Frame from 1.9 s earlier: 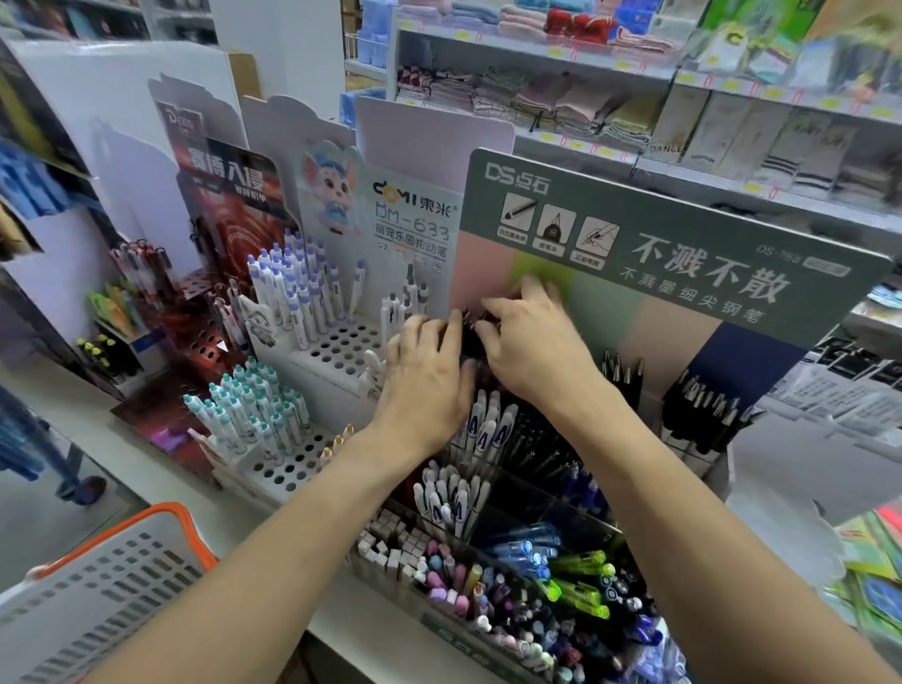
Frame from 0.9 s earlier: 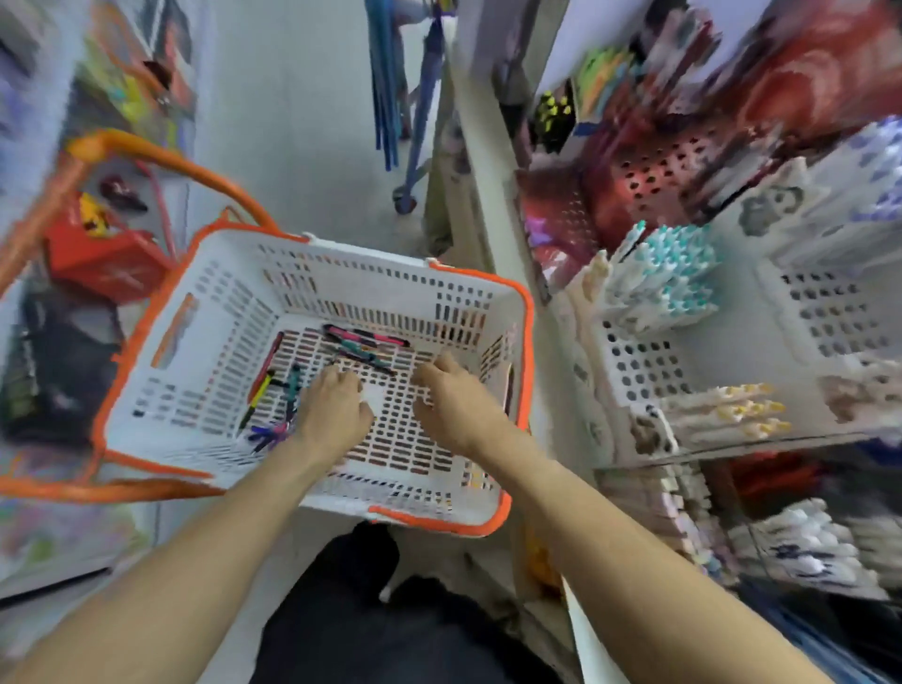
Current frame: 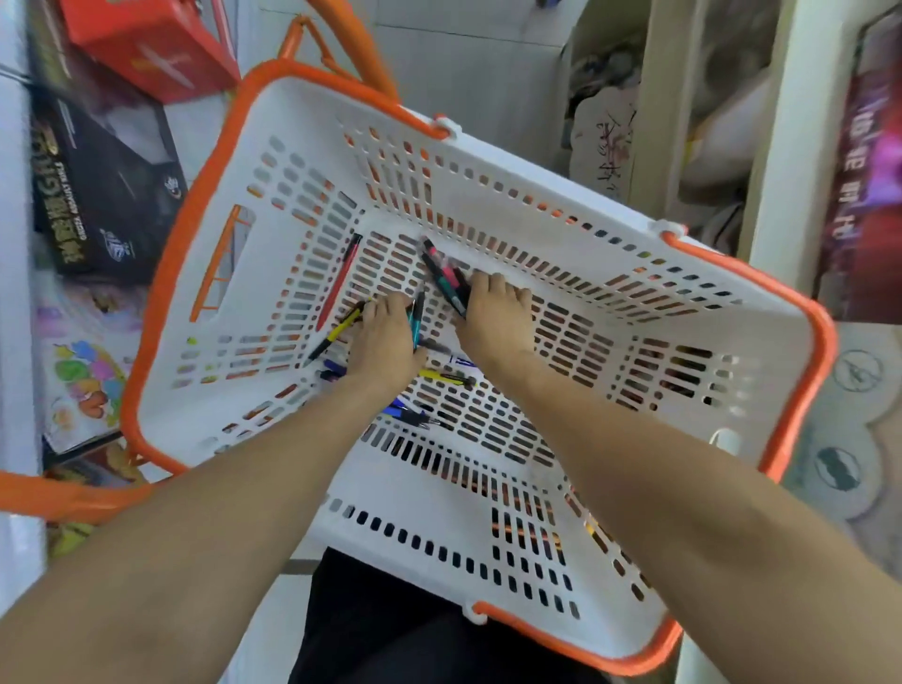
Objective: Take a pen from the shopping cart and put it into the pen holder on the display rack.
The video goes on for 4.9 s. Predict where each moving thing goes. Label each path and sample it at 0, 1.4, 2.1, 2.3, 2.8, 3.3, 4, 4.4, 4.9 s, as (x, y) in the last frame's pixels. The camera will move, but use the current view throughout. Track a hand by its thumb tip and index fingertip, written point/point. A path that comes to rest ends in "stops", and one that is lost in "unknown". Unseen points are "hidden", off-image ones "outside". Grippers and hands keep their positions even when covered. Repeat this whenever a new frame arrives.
bunch of assorted pens: (448, 279) (455, 438) (457, 453) (473, 441) (474, 458) (476, 445) (574, 523) outside outside
white pen with blue markings: hidden hidden hidden (506, 416) hidden hidden (604, 454) outside outside
left hand: (425, 349)/(402, 305) (417, 442)/(446, 426) (442, 461)/(431, 446) (507, 447)/(486, 440) (514, 448)/(500, 459) (515, 475)/(497, 453) (575, 510)/(580, 532) outside outside
right hand: (467, 310)/(478, 282) (444, 459)/(468, 437) (467, 456)/(481, 444) (538, 373)/(536, 384) (495, 367)/(500, 357) (477, 380)/(512, 326) (578, 437)/(611, 390) outside/(762, 679) outside

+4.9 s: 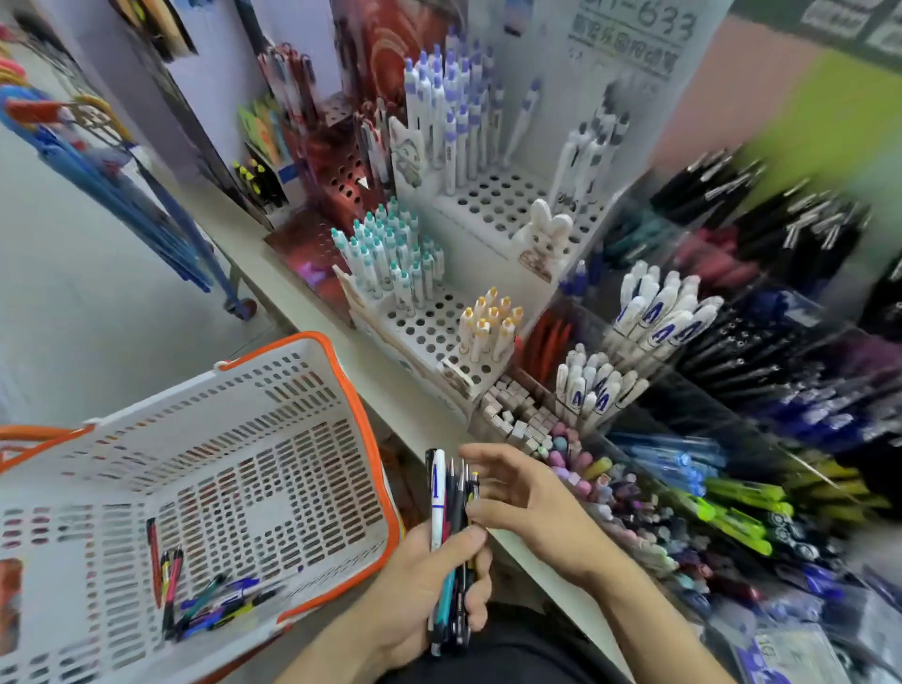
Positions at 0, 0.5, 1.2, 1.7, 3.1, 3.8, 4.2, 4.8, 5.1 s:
bunch of assorted pens: (450, 550) (527, 504) (589, 469) (644, 500) (664, 552) (642, 523) (656, 552) (646, 528) (621, 517)
teal and black pen: (445, 599) (511, 549) (599, 508) (649, 553) (673, 584) (661, 544) (670, 594) (657, 547) (640, 513)
pink and black pen: hidden hidden hidden hidden (879, 454) (635, 554) (641, 588) (639, 539) (632, 511)
white pen with blue markings: (438, 508) (510, 464) (573, 434) (653, 463) (677, 523) (648, 484) (661, 522) (647, 473) (617, 466)
yellow and black pen: hidden (554, 499) (618, 460) (621, 512) (627, 560) (617, 540) (624, 563) (621, 531) (603, 522)
left hand: (497, 532)/(486, 531) (569, 494)/(564, 489) (645, 447)/(614, 457) (700, 501)/(698, 466) (719, 551)/(745, 563) (700, 523)/(705, 494) (710, 563)/(730, 580) (696, 482)/(718, 505) (670, 472)/(674, 464)
right hand: (470, 510)/(462, 455) (556, 452)/(557, 415) (619, 496)/(652, 509) (710, 471)/(736, 427) outside (710, 529)/(708, 517) (693, 467)/(678, 419) (783, 479)/(823, 471) (644, 559)/(629, 543)

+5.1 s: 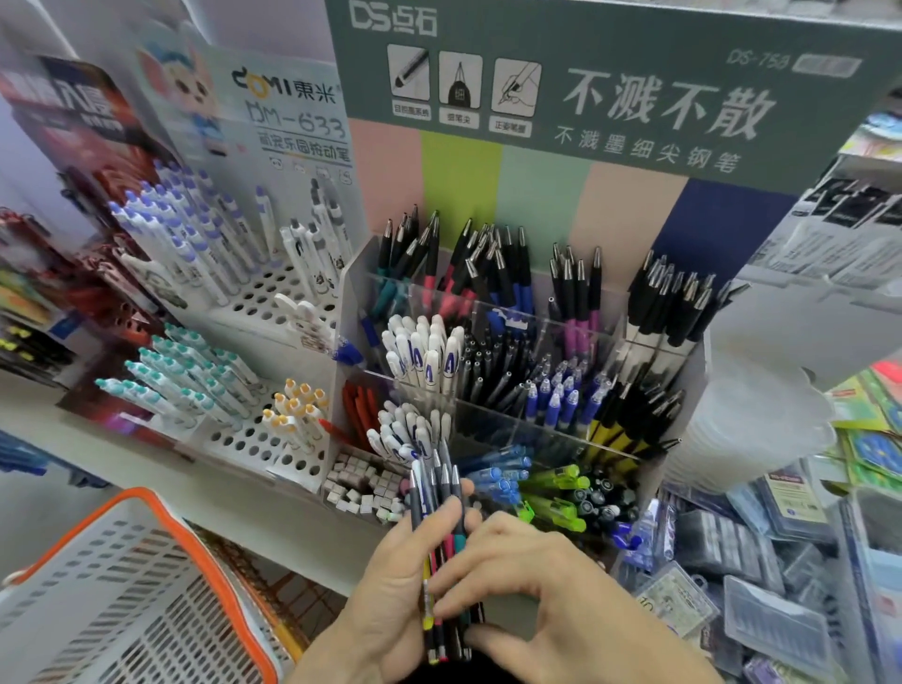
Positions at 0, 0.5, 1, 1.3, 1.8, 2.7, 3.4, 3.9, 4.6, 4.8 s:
bunch of assorted pens: (441, 564) (462, 579) (462, 594) (455, 599) (439, 591) (401, 558) (391, 544) (411, 558) (422, 575) (419, 582)
teal and black pen: (459, 550) (496, 593) (497, 615) (511, 572) (505, 528) (387, 259) (375, 267) (362, 256) stops
teal and black pen: hidden hidden hidden hidden hidden hidden hidden (437, 516) (449, 490) (451, 365)
pink and black pen: (450, 553) (480, 600) (474, 631) (465, 632) (445, 628) (414, 576) (403, 553) (437, 562) (451, 582) (446, 587)
pink and black pen: hidden (466, 600) (460, 609) hidden hidden hidden hidden (418, 579) (415, 584) (414, 585)
white pen with blue markings: (426, 515) (455, 537) (459, 543) (458, 543) (432, 532) (378, 492) (365, 484) (402, 493) (426, 504) (416, 511)
yellow and black pen: (426, 578) (430, 600) (434, 595) (432, 590) (417, 584) hidden hidden (389, 577) (398, 587) (394, 597)
left hand: (462, 502)/(483, 485) (500, 545)/(512, 507) (516, 580)/(514, 527) (514, 578)/(513, 549) (503, 572)/(482, 536) (415, 491)/(430, 525) (412, 467)/(426, 498) (446, 516)/(463, 514) (465, 538)/(485, 547) (462, 543)/(488, 545)
right hand: (464, 599)/(443, 591) (482, 526)/(489, 443) (496, 535)/(492, 463) (530, 509)/(536, 465) (532, 493)/(538, 451) (391, 211)/(403, 196) (406, 209)/(387, 186) (399, 437)/(391, 412) (453, 423)/(451, 416) (479, 293)/(475, 281)

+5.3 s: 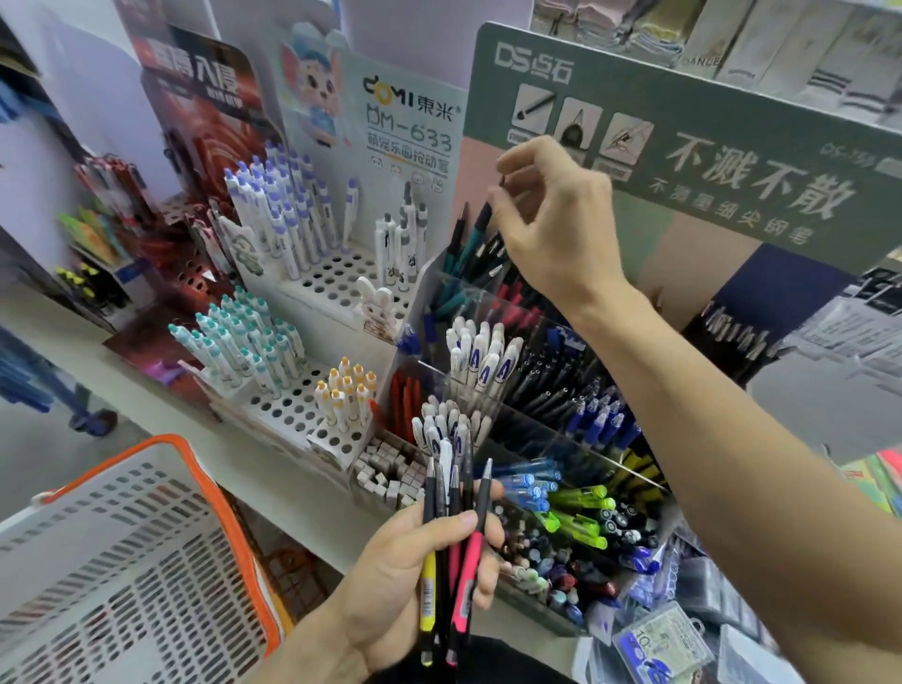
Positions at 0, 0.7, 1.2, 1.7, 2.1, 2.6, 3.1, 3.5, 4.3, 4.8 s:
bunch of assorted pens: (450, 557) (441, 546) (438, 531) (462, 536) (458, 538) (457, 545) (459, 548) (469, 556) (468, 557) (471, 565)
teal and black pen: (472, 247) (455, 278) stops
pink and black pen: (469, 564) (462, 557) (459, 546) (486, 531) (562, 251) (516, 284) (515, 302) stops
slim black pen: hidden hidden hidden hidden hidden (478, 538) (500, 500) (524, 533) (567, 385) (547, 385)
pink and black pen: (454, 564) (446, 554) (454, 550) (461, 546) (467, 543) (466, 555) (474, 566) (483, 572) stops
white pen with blue markings: (445, 487) (436, 481) (426, 470) (460, 468) (453, 475) (451, 481) (454, 485) (476, 495) (469, 508) (473, 513)
yellow and black pen: (428, 567) (420, 558) (415, 541) (444, 544) (441, 551) (437, 554) (442, 554) (455, 559) (459, 563) (459, 570)
left hand: (490, 522)/(515, 499) (479, 508)/(502, 489) (485, 494)/(484, 487) (510, 478)/(525, 500) (495, 480)/(518, 482) (500, 508)/(513, 470) (514, 505)/(523, 502) (521, 499)/(538, 503) (509, 520)/(515, 490) (516, 526)/(524, 493)
right hand: (497, 190)/(504, 171) (457, 237)/(463, 211) (471, 384)/(463, 373) (505, 442)/(505, 422) (631, 201)/(649, 184) (515, 240)/(517, 232) (497, 389)/(489, 370) (538, 446)/(543, 423) (562, 375)/(587, 334) (542, 388)/(561, 326)

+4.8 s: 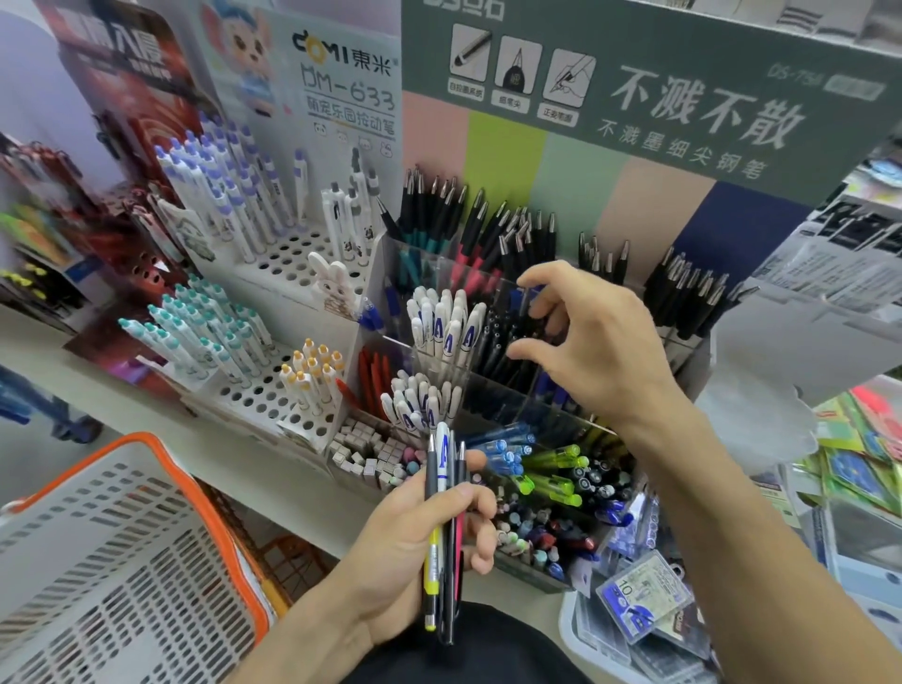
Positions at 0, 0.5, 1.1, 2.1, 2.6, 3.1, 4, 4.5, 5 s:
bunch of assorted pens: (443, 533) (439, 530) (434, 536) (435, 515) (438, 509) (447, 525) (414, 523) (420, 514) (435, 528)
pink and black pen: (458, 543) (456, 530) (456, 537) (515, 361) (472, 250) (466, 263) stops
white pen with blue markings: (443, 482) (441, 480) (439, 480) (434, 487) (438, 488) (456, 447) (462, 376) (433, 414) (429, 413)
slim black pen: hidden hidden (435, 581) (447, 537) (454, 515) (462, 531) (421, 512) (430, 499) (476, 479)
yellow and black pen: (430, 539) (427, 537) (420, 539) (427, 526) (428, 534) (439, 535) (407, 534) (412, 533) (433, 521)
left hand: (484, 491)/(495, 458) (479, 490)/(493, 462) (479, 498)/(498, 471) (456, 453)/(480, 470) (465, 480)/(481, 446) (479, 480)/(502, 455) (428, 483)/(457, 478) (437, 482)/(460, 457) (473, 484)/(507, 490)
right hand: (507, 351)/(522, 286) (530, 324)/(525, 323) (519, 366)/(514, 350) (564, 325)/(584, 301) (484, 199)/(499, 189) (455, 380)/(448, 362) (474, 340)/(485, 319) (447, 403)/(438, 397) (494, 425)/(505, 399)

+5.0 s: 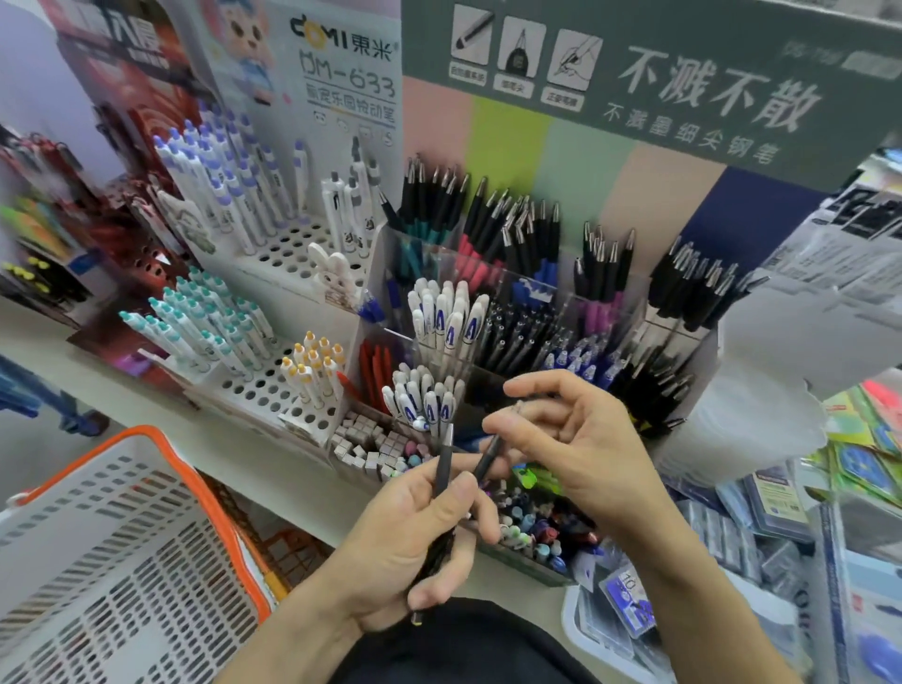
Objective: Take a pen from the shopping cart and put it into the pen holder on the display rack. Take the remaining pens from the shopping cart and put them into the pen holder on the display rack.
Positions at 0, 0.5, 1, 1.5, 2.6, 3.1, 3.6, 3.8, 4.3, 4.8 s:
slim black pen: (479, 472) (575, 327) (534, 332) (503, 327) (509, 343) (509, 343) (509, 343) (509, 343) hidden hidden
yellow and black pen: (435, 515) (451, 378) (437, 362) (449, 391) (561, 405) (688, 431) (616, 440) (616, 440) hidden hidden
left hand: (476, 478)/(511, 484) (482, 369)/(491, 357) (471, 359)/(474, 346) (448, 369)/(485, 361) (502, 426)/(508, 398) (507, 480)/(502, 425) (466, 483)/(471, 456) (374, 513)/(383, 509) outside outside
right hand: (498, 418)/(509, 392) (585, 311)/(608, 278) (544, 313)/(565, 291) (520, 346)/(516, 316) (645, 385)/(647, 383) (758, 405)/(787, 416) (634, 414)/(643, 394) (414, 494)/(408, 479) outside/(106, 678) outside

